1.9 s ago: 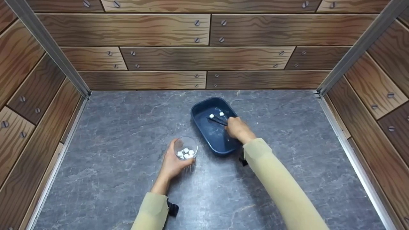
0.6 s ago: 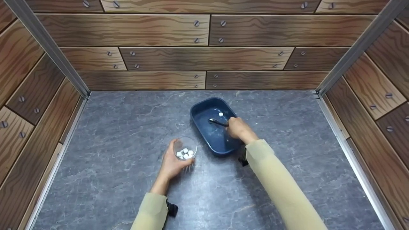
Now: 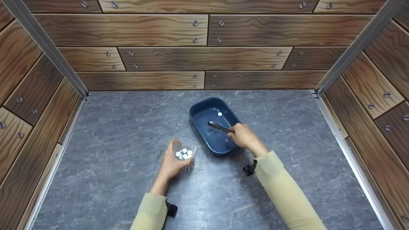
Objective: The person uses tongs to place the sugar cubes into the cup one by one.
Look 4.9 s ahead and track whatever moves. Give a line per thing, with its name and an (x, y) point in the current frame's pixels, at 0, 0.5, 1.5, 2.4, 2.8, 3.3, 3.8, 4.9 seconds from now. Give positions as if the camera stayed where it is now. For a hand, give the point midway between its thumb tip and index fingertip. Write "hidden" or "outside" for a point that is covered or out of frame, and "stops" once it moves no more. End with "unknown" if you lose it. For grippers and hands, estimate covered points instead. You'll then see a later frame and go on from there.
metal tongs: (222, 128) (223, 130) (205, 145) (217, 131) (221, 126) (221, 122) stops
white sugar cube: (210, 123) (211, 123) (189, 138) hidden hidden hidden hidden hidden
right hand: (233, 137) (235, 138) (221, 155) (229, 141) (233, 135) (234, 132) (234, 128) (235, 128)

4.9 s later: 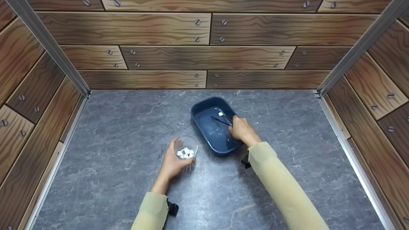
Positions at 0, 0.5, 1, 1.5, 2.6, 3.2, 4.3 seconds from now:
metal tongs: (224, 121) (223, 121) (223, 122) (223, 122) (222, 125) (223, 127) (205, 143)
white sugar cube: (220, 114) (217, 116) (214, 118) (213, 118) (211, 119) (211, 119) (191, 136)
right hand: (237, 128) (235, 129) (235, 130) (234, 130) (234, 133) (236, 137) (221, 152)

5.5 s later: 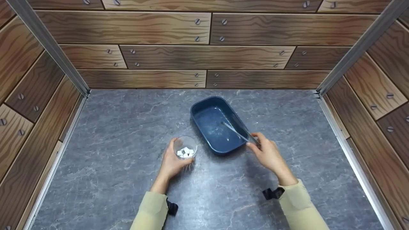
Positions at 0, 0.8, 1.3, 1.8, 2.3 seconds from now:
metal tongs: (240, 132) (265, 138) (267, 141) stops
right hand: (253, 141) (274, 146) (277, 151) (275, 156) (275, 156)

